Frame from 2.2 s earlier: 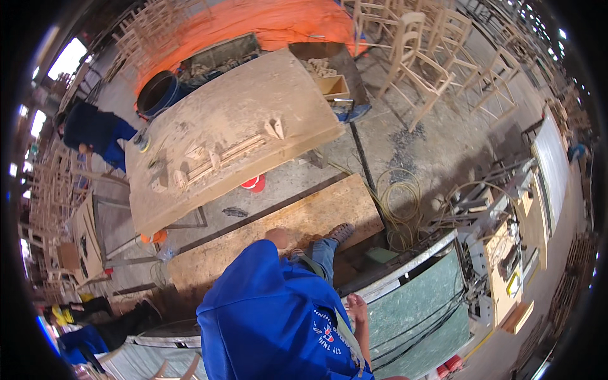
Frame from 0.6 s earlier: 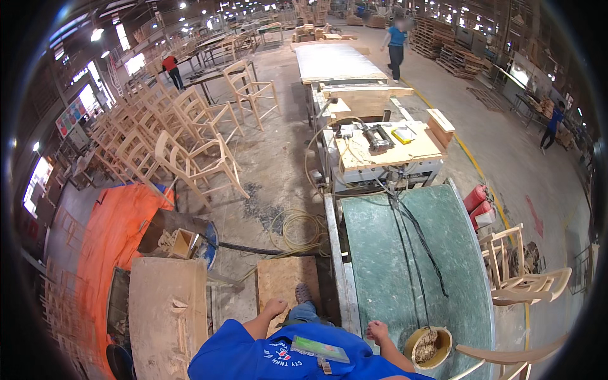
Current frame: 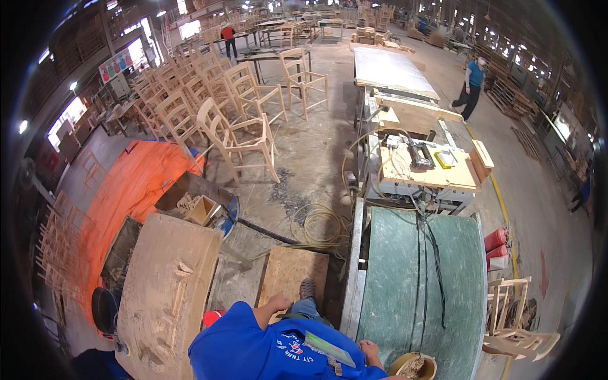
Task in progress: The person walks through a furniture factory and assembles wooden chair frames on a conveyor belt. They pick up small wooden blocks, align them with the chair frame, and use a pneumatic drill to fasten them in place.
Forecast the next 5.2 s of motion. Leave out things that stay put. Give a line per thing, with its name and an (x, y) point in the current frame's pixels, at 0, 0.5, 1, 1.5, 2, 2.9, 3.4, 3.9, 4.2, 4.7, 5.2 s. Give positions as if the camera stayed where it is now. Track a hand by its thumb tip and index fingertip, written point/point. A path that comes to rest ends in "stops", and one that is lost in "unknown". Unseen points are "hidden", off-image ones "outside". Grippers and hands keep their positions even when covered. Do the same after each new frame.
left hand: (295, 301)/(291, 302) (296, 299)/(291, 302) (299, 307)/(296, 310) (303, 305)/(300, 309) (305, 304)/(302, 307) (308, 301)/(305, 303) (307, 302)/(303, 305) (308, 299)/(304, 303) (302, 309)/(298, 310) (307, 298)/(304, 302) (303, 300)/(299, 303)
right hand: (360, 341)/(358, 340) (358, 335)/(356, 335) (357, 340)/(354, 341) (359, 340)/(354, 340) (358, 340)/(356, 340) (390, 329)/(388, 327) (460, 315)/(466, 320) (460, 301)/(470, 307) (491, 296)/(503, 303) (483, 286)/(487, 282) (404, 312)/(403, 309)

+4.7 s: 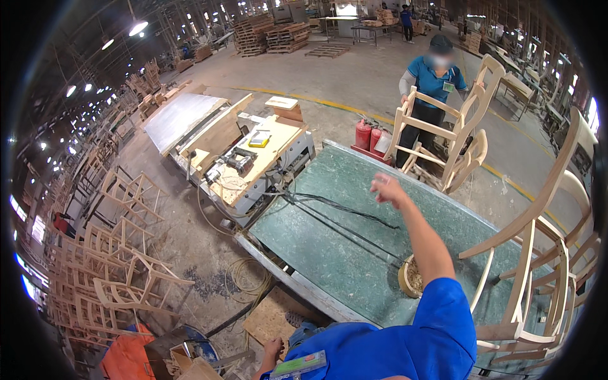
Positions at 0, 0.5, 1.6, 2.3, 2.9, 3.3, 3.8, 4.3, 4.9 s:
unfinished wooden chair frame: (445, 123) (445, 123) (445, 123) (445, 123) (445, 123) (403, 144) (412, 169) (416, 181) (407, 179)
left hand: (283, 335)/(285, 338) (284, 338)/(287, 342) (283, 339)/(286, 343) (279, 315)/(282, 318) (283, 300)/(286, 299) (284, 312)/(287, 313) (279, 305)/(281, 312) (323, 203)/(325, 205) (346, 189)/(343, 193)
right hand: (371, 182)/(373, 175) (347, 263)/(345, 262) (393, 165)/(395, 157) (419, 170)/(434, 163) (402, 186)/(420, 163) (393, 168)/(392, 158) (400, 209)/(400, 202) (397, 224)/(398, 217) (500, 187)/(509, 179)

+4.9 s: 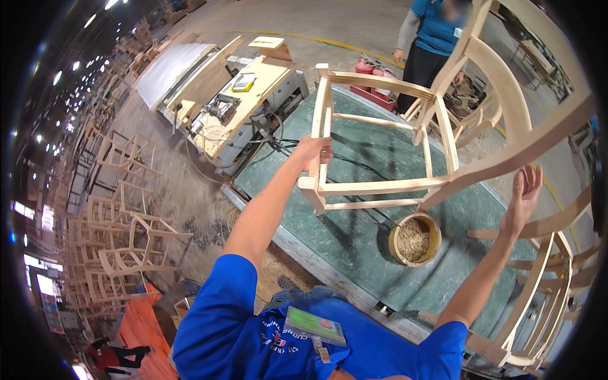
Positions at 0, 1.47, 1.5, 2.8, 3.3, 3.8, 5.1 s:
unfinished wooden chair frame: (409, 133) (246, 206) (250, 197) (304, 189) (276, 227) (271, 263) (295, 215)
small wooden corner block: hidden (210, 369) (210, 369) (210, 369) (210, 369) (206, 368) (195, 275)
left hand: (332, 138)/(330, 142) (299, 220)/(291, 221) (301, 218)/(293, 220) (261, 320)/(264, 323) (249, 354)/(253, 353) (216, 367)/(212, 363) (194, 275)/(199, 264)
right hand: (523, 173)/(535, 165) (453, 67)/(458, 62) (450, 66)/(455, 62) (406, 178)/(413, 185) (347, 182)/(369, 179) (348, 218)/(369, 212) (394, 226)/(398, 221)

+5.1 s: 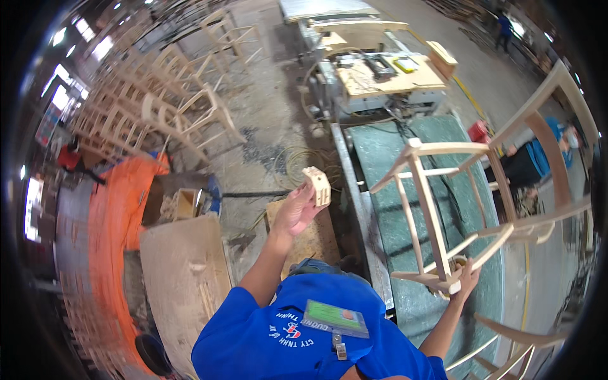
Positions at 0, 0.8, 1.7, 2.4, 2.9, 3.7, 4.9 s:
unfinished wooden chair frame: (467, 204) (476, 354) stops
small wooden corner block: (317, 186) (443, 327) outside outside outside outside outside
small wooden corner block: (211, 328) (211, 328) (211, 328) (215, 337) outside outside outside
left hand: (309, 185)/(317, 177) (442, 323)/(450, 319) outside outside outside outside outside/(273, 377)
right hand: (471, 257)/(471, 256) (353, 340)/(350, 336) (196, 329)/(194, 329) (217, 338)/(217, 331) outside outside outside

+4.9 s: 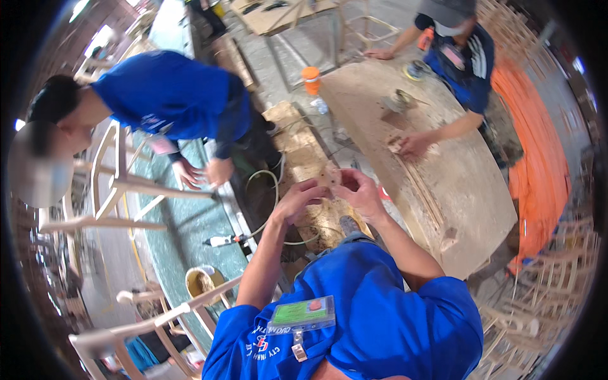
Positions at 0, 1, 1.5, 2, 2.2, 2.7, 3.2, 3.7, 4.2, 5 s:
small wooden corner block: (325, 180) (333, 178) (327, 184) (352, 178) (333, 186) (313, 187) (338, 132) (351, 112) (346, 114) (369, 94)
small wooden corner block: (333, 177) (422, 193) (423, 197) (423, 197) (423, 197) (423, 197) (423, 197) (423, 197) hidden hidden
small wooden corner block: (448, 241) (448, 241) (449, 241) (377, 182) (343, 181) (317, 188) (344, 127) (357, 107) (352, 111) (377, 85)
left hand: (322, 187)/(329, 185) (330, 184)/(333, 179) (324, 189)/(325, 186) (348, 185)/(354, 178) (329, 194)/(334, 179) (316, 201)/(314, 185) (347, 143)/(344, 136) (357, 120)/(349, 114) (350, 123)/(341, 118) (369, 100)/(365, 90)
right hand: (332, 189)/(334, 175) (417, 200)/(427, 194) (446, 240)/(451, 247) (382, 195)/(378, 182) (351, 192)/(347, 179) (330, 197)/(324, 186) (353, 139)/(348, 133) (422, 104)/(419, 111) (417, 101)/(416, 104) (423, 113)/(421, 114)

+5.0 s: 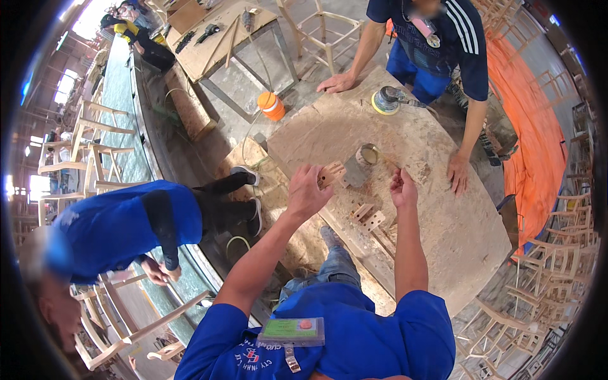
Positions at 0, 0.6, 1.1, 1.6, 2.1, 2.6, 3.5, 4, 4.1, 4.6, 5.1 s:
small wooden corner block: (328, 175) (334, 168) (327, 174) (319, 179) (322, 177) (328, 170) (327, 172) (300, 186) (297, 191) (281, 211) (259, 246)
small wooden corner block: (335, 170) (341, 162) (335, 168) (328, 180) (331, 178) (337, 171) (336, 172) (308, 185) (304, 189) (288, 211) (251, 243)
thin wooden glue stick: (394, 165) (370, 171) (366, 175) (392, 162) (390, 165) (387, 163) (361, 169) (379, 178) (376, 174) (390, 156) hidden
left hand: (328, 186)/(322, 169) (335, 179)/(330, 162) (330, 184)/(322, 168) (322, 185)/(330, 179) (322, 181)/(330, 175) (327, 173)/(338, 169) (325, 174)/(338, 168) (301, 191)/(306, 189) (298, 196)/(303, 195) (284, 221)/(288, 219) (263, 253)/(264, 249)
right hand: (404, 166)/(401, 167) (389, 175)/(388, 172) (379, 182)/(379, 177) (397, 164)/(399, 161) (400, 164)/(398, 166) (398, 168)/(397, 165) (374, 177)/(374, 170) (392, 181)/(389, 183) (390, 178)/(388, 180) (394, 143)/(393, 149) (393, 148)/(393, 145)

